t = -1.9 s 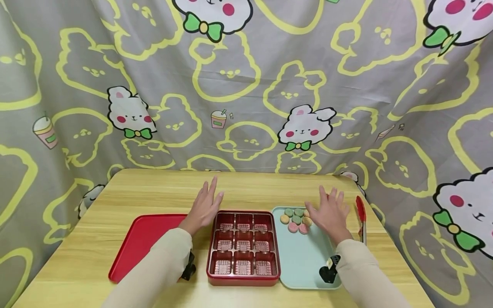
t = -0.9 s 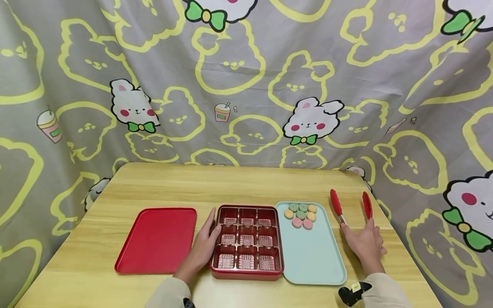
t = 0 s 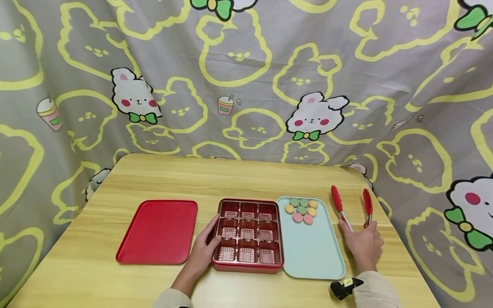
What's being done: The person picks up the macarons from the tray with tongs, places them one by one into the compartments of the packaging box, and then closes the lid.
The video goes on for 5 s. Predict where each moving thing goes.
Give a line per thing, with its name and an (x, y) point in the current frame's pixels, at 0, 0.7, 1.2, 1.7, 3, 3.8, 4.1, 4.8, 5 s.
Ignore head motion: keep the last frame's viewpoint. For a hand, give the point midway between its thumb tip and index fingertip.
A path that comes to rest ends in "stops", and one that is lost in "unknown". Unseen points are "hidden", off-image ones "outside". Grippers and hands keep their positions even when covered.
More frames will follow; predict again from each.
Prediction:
red-tipped metal tongs: (356, 219) (355, 219) (353, 218) (350, 222) (337, 234) (330, 239) (329, 238) (316, 232) (311, 229)
pink macaron: (308, 219) (308, 219) (308, 219) (308, 219) (308, 219) (309, 220) (308, 220) (295, 212) (289, 209)
right hand: (362, 223) (359, 225) (358, 224) (355, 228) (348, 245) (340, 251) (340, 251) (328, 244) (323, 241)

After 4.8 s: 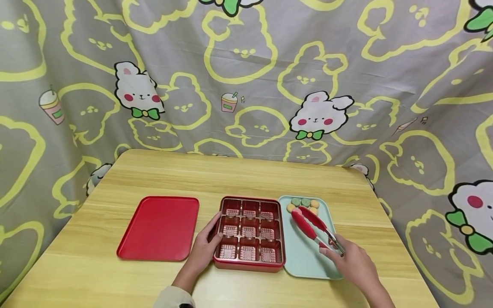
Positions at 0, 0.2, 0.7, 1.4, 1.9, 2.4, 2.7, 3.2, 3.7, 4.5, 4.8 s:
red-tipped metal tongs: (320, 232) (314, 229) (303, 227) (299, 228) (309, 228) (317, 232) (321, 234) (321, 235) (321, 234) (317, 228) (312, 223)
pink macaron: (297, 211) (291, 208) (279, 207) (263, 212) stops
pink macaron: (299, 217) (299, 217) (299, 217) (299, 217) (299, 217) (299, 217) (299, 217) (299, 216) (299, 215) (293, 208) (287, 204)
right hand: (330, 244) (325, 241) (313, 238) (307, 238) (319, 240) (329, 244) (332, 246) (333, 247) (333, 247) (328, 239) (322, 236)

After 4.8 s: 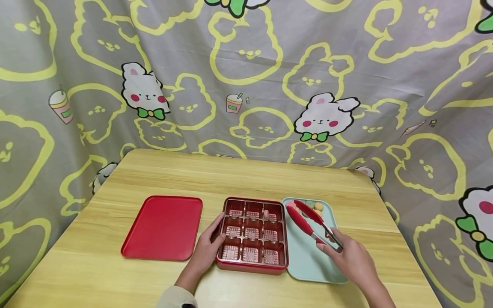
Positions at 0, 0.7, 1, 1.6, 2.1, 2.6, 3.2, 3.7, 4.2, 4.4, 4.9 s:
red-tipped metal tongs: (316, 226) (290, 223) (282, 224) (281, 223) (297, 220) (318, 226) (336, 229) stops
pink macaron: (291, 205) (265, 203) (257, 205) (252, 214) stops
right hand: (326, 239) (299, 232) (292, 233) (291, 233) (306, 230) (327, 238) (347, 241) stops

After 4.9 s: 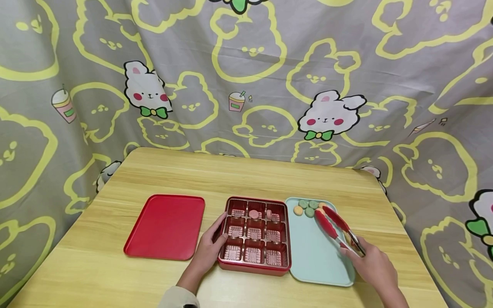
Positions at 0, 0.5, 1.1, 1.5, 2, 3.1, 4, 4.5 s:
red-tipped metal tongs: (341, 232) (330, 231) (313, 239) (306, 246) (306, 246) (318, 234) (321, 232) (318, 228)
yellow macaron: (320, 210) (306, 209) (285, 218) (278, 227) (279, 227) (278, 236) stops
right hand: (351, 244) (339, 243) (323, 251) (317, 258) (317, 258) (329, 247) (333, 244) (329, 240)

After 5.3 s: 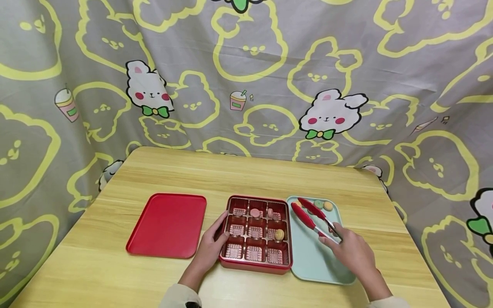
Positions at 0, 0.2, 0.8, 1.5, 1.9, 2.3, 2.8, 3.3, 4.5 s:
red-tipped metal tongs: (318, 222) (317, 220) (306, 221) (289, 233) (287, 239) (287, 239) (294, 234) (308, 228) (348, 223)
yellow macaron: (297, 204) (296, 203) (284, 204) (262, 220) (258, 231) stops
right hand: (329, 233) (328, 232) (316, 232) (300, 243) (299, 247) (300, 247) (306, 243) (317, 240) (358, 237)

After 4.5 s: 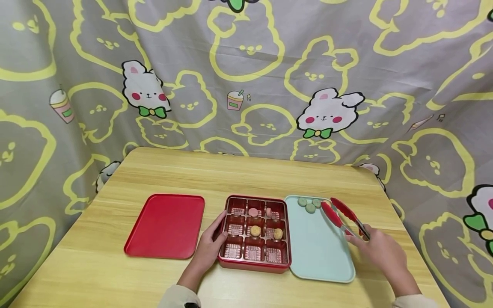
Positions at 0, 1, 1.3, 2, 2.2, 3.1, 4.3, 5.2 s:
red-tipped metal tongs: (346, 222) (346, 220) (343, 218) (341, 219) (337, 218) (315, 217) (281, 222) (273, 229)
yellow macaron: (327, 204) (326, 203) (324, 205) (321, 204) (316, 203) (290, 199) (255, 206) (244, 216)
right hand: (356, 235) (355, 238) (354, 238) (351, 238) (345, 236) (324, 228) (291, 231) (283, 236)

